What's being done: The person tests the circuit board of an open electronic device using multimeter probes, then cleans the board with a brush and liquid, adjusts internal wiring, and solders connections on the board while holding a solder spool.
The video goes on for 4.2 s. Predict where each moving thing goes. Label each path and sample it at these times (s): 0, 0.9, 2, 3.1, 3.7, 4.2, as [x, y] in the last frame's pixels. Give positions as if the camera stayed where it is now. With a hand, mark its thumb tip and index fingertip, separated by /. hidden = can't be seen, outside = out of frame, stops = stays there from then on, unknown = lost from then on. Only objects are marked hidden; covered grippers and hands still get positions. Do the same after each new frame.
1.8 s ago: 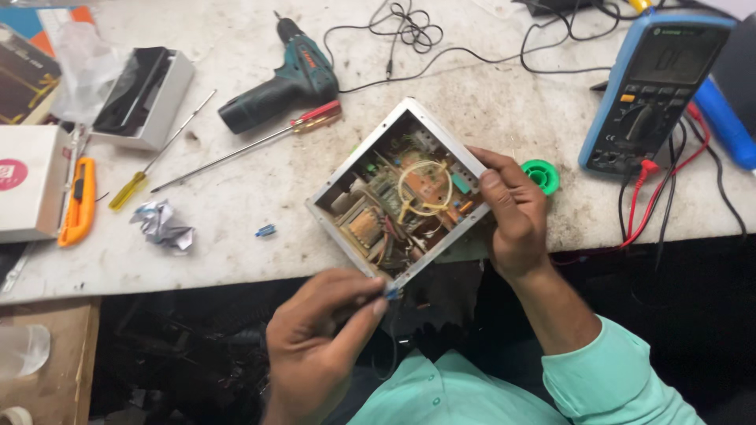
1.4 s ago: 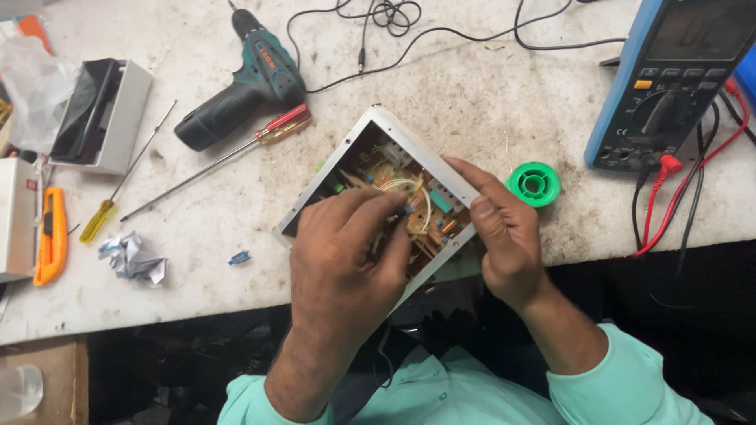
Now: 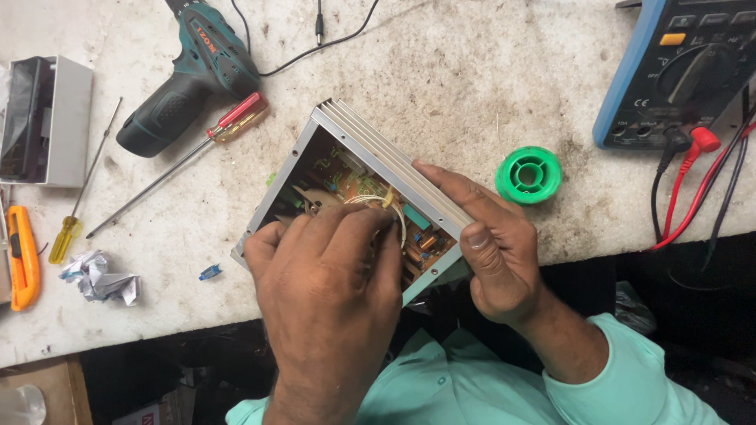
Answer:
open metal electronic device: [354, 213] [356, 215] [378, 232] [373, 247] [377, 246] [386, 242]
small blue component: hidden hidden [427, 233] [442, 221] stops
left hand: [394, 231]/[384, 221] [393, 233]/[384, 229] [344, 294]/[326, 265] [330, 273]/[306, 230] [332, 284]/[303, 236] [329, 273]/[298, 229]
right hand: [474, 229]/[429, 167] [467, 229]/[426, 168] [500, 238]/[476, 171] [484, 241]/[452, 203] [483, 256]/[450, 213] [480, 194]/[485, 139]

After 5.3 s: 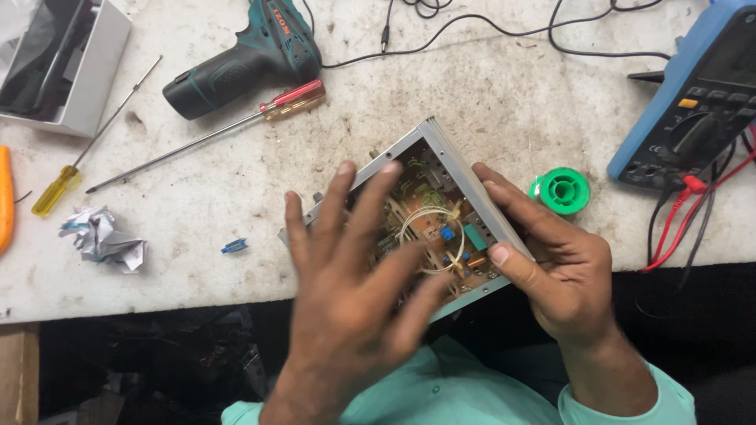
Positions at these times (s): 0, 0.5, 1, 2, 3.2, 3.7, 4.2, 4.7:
open metal electronic device: [408, 230] [414, 228] [408, 229] [419, 224] [406, 230] [391, 219] [379, 184] [383, 215]
small blue component: [446, 234] [451, 225] [440, 232] [429, 231] [433, 227] [431, 204] hidden hidden
small blue component: [234, 247] [234, 247] [420, 246] [420, 203] [422, 202] [416, 185] hidden hidden
left hand: [441, 286]/[423, 260] [238, 260]/[221, 233] [403, 269]/[408, 234] [408, 220]/[401, 202] [324, 196]/[322, 184] [307, 247]/[281, 206] [282, 257]/[294, 216] [314, 302]/[288, 269]
right hand: [501, 252]/[494, 190] [490, 293]/[492, 179] [467, 307]/[486, 187] [451, 314]/[474, 187] [456, 302]/[475, 183] [471, 203]/[462, 153] [435, 267]/[433, 262] [545, 260]/[597, 235]

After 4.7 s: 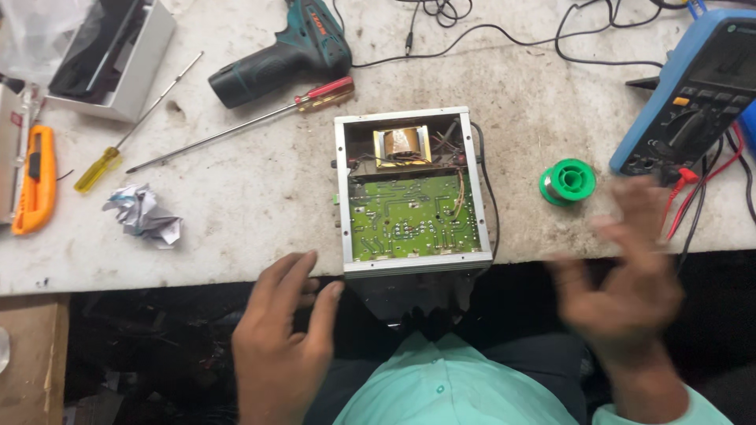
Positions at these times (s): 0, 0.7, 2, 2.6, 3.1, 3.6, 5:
green solder spool: [569, 182] [569, 182] [569, 182] [552, 181] [563, 341] [559, 366] [553, 258]
soldering iron with green grip: hidden outside [274, 273] [207, 306] [415, 307] [386, 348] [362, 291]
left hand: [335, 285]/[312, 252] [310, 287]/[295, 261] [358, 287]/[339, 265] [305, 302]/[284, 281] [488, 346]/[499, 335] [445, 374]/[439, 378] [374, 289]/[365, 263]
right hand: [552, 250]/[602, 222] [753, 150]/outside [443, 366]/[440, 359] [526, 198]/[567, 152] [546, 377]/[542, 324] [519, 392]/[534, 359] [499, 273]/[516, 241]

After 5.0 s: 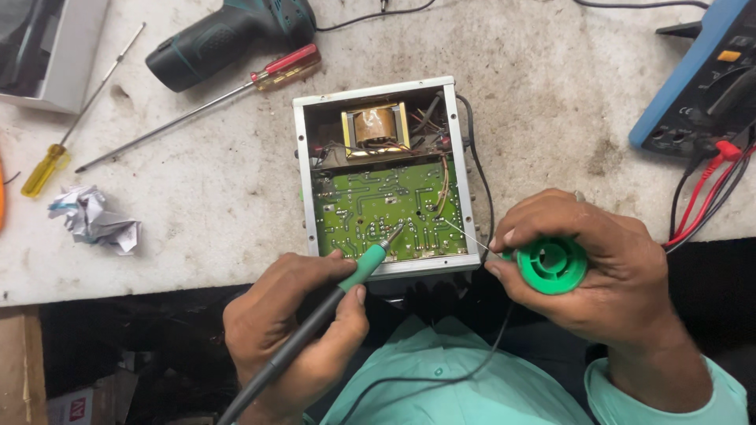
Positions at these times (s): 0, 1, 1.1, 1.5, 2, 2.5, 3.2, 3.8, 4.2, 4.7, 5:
green solder spool: [552, 262] [525, 255] [524, 256] [510, 248] [503, 242] [503, 239] [500, 237] [490, 236] [506, 235] stops
soldering iron with green grip: [354, 277] [363, 274] [362, 275] [365, 273] [364, 273] [362, 272] [358, 269] [356, 267] stops
right hand: [493, 270]/[511, 236] [476, 255]/[489, 233] [471, 259]/[483, 233] [461, 251]/[473, 225] [457, 246]/[466, 220] [459, 242]/[468, 216] [456, 242]/[465, 216] [448, 238]/[457, 217] [458, 237]/[470, 212] stops

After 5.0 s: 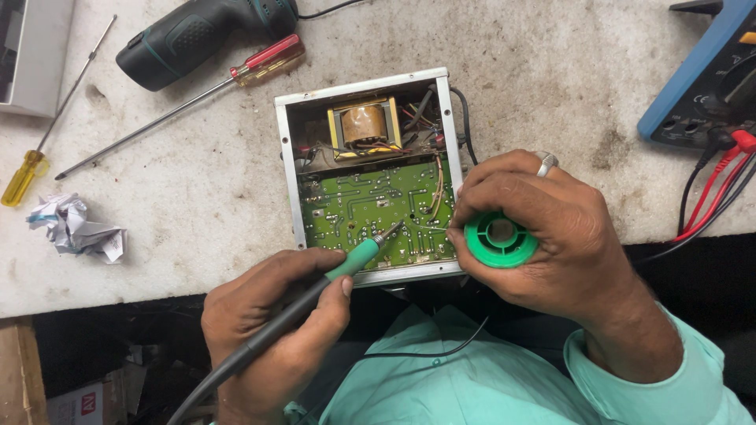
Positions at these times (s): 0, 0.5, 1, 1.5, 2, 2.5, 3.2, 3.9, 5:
green solder spool: [500, 235] [491, 235] [490, 235] [493, 232] [496, 235] [491, 233] [492, 235] [504, 233] [526, 304]
soldering iron with green grip: [348, 264] [346, 265] [346, 265] [347, 264] [347, 264] [348, 265] [348, 266] [349, 265] [364, 282]
left hand: [342, 281]/[335, 255] [338, 284]/[330, 256] [341, 284]/[333, 256] [338, 282]/[333, 254] [339, 285]/[334, 257] [341, 285]/[336, 256] [339, 284]/[334, 255] [341, 285]/[333, 257] [414, 348]/[404, 304]
right hand: [452, 240]/[463, 217] [445, 240]/[453, 217] [447, 240]/[455, 217] [447, 237]/[455, 214] [447, 237]/[459, 217] [445, 237]/[454, 217] [444, 242]/[455, 219] [452, 236]/[463, 211] [459, 298]/[480, 276]

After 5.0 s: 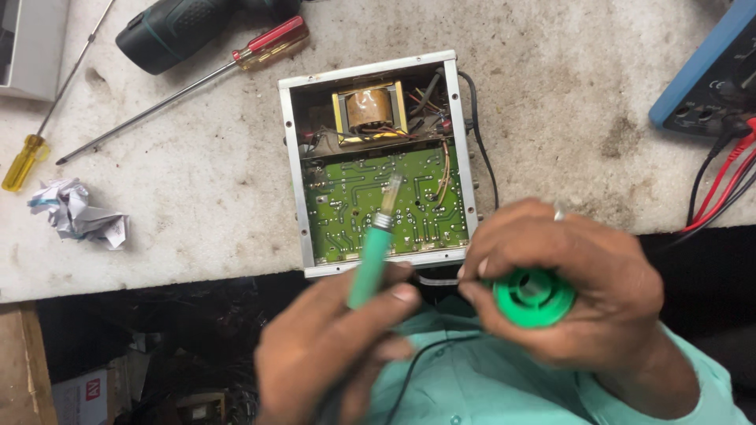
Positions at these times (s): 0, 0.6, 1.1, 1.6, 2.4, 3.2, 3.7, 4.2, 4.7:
green solder spool: [533, 293] [570, 311] [542, 245] [518, 233] [509, 231] [518, 230] [518, 228] [520, 227] [508, 233]
soldering iron with green grip: [369, 269] [294, 275] [347, 265] [346, 259] [335, 247] [333, 244] [331, 245] [316, 249] [333, 246]
left hand: [418, 336]/[409, 292] [333, 303]/[347, 293] [340, 286]/[329, 258] [342, 270]/[333, 250] [329, 258]/[324, 232] [322, 257]/[320, 227] [327, 259]/[322, 229] [302, 254]/[298, 230] [328, 257]/[322, 234]
right hand: [464, 287]/[486, 264] [496, 305]/[514, 284] [476, 231]/[494, 218] [462, 224]/[482, 213] [454, 223]/[470, 210] [460, 220]/[477, 209] [462, 224]/[481, 213] [462, 221]/[480, 207] [455, 226]/[468, 216]

